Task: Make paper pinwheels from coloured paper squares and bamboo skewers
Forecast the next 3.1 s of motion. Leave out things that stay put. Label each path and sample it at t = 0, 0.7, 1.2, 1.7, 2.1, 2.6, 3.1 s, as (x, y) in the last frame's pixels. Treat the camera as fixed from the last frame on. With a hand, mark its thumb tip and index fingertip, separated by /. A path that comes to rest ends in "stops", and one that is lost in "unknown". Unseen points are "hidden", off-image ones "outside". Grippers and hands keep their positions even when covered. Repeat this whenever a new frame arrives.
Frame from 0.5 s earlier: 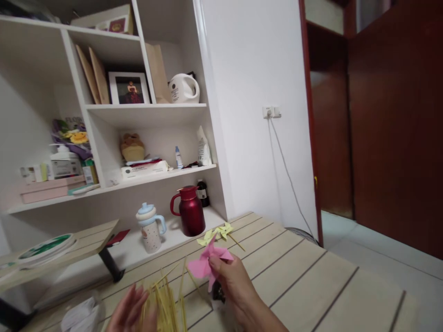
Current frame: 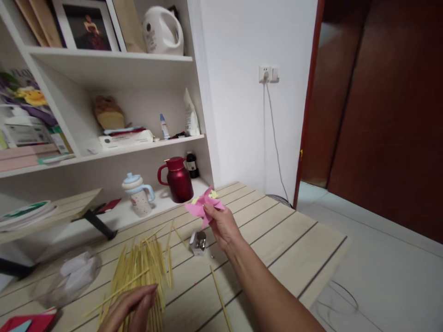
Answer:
pink paper pinwheel: (205, 207) (210, 204) (213, 202) (214, 201) (209, 204) (203, 210) (191, 224)
bamboo skewer: (220, 297) (220, 297) (212, 292) (204, 288) (198, 285) (178, 259) (164, 266)
right hand: (204, 206)/(205, 203) (210, 202)/(212, 199) (213, 200)/(213, 197) (213, 200)/(213, 197) (209, 203)/(210, 198) (202, 208)/(203, 203) (190, 220)/(189, 217)

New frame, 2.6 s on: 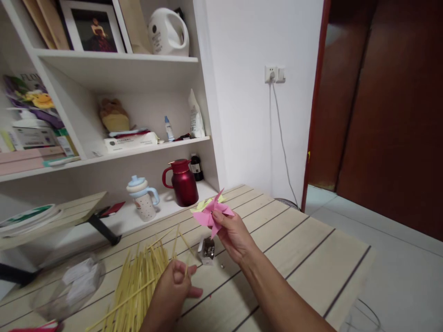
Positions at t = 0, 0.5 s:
pink paper pinwheel: (213, 214) (201, 230)
bamboo skewer: (187, 268) (172, 276)
left hand: (192, 271)/(187, 277) (179, 261)/(184, 252)
right hand: (212, 212)/(212, 206) (200, 226)/(199, 222)

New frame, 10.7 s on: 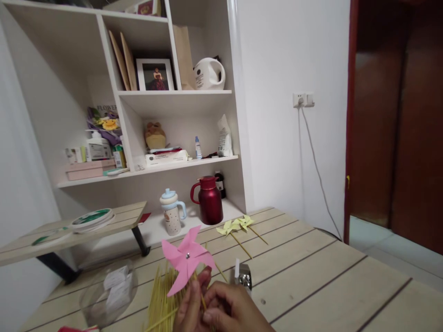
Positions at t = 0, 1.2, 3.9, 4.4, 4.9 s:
pink paper pinwheel: (188, 257) (242, 205) (262, 212) stops
bamboo skewer: (201, 294) (246, 233) (269, 222) stops
left hand: (196, 279)/(203, 274) (197, 289)/(199, 277) unknown
right hand: (206, 320)/(207, 315) (244, 238)/(246, 245) (275, 225)/(277, 221) (286, 224)/(288, 222) (216, 272)/(209, 268)

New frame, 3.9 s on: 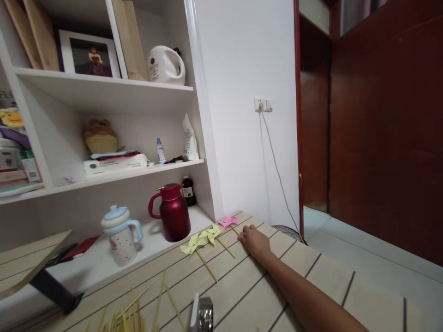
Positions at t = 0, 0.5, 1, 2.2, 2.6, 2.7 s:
right hand: (242, 235)/(244, 230) (252, 235)/(253, 231) outside outside outside outside

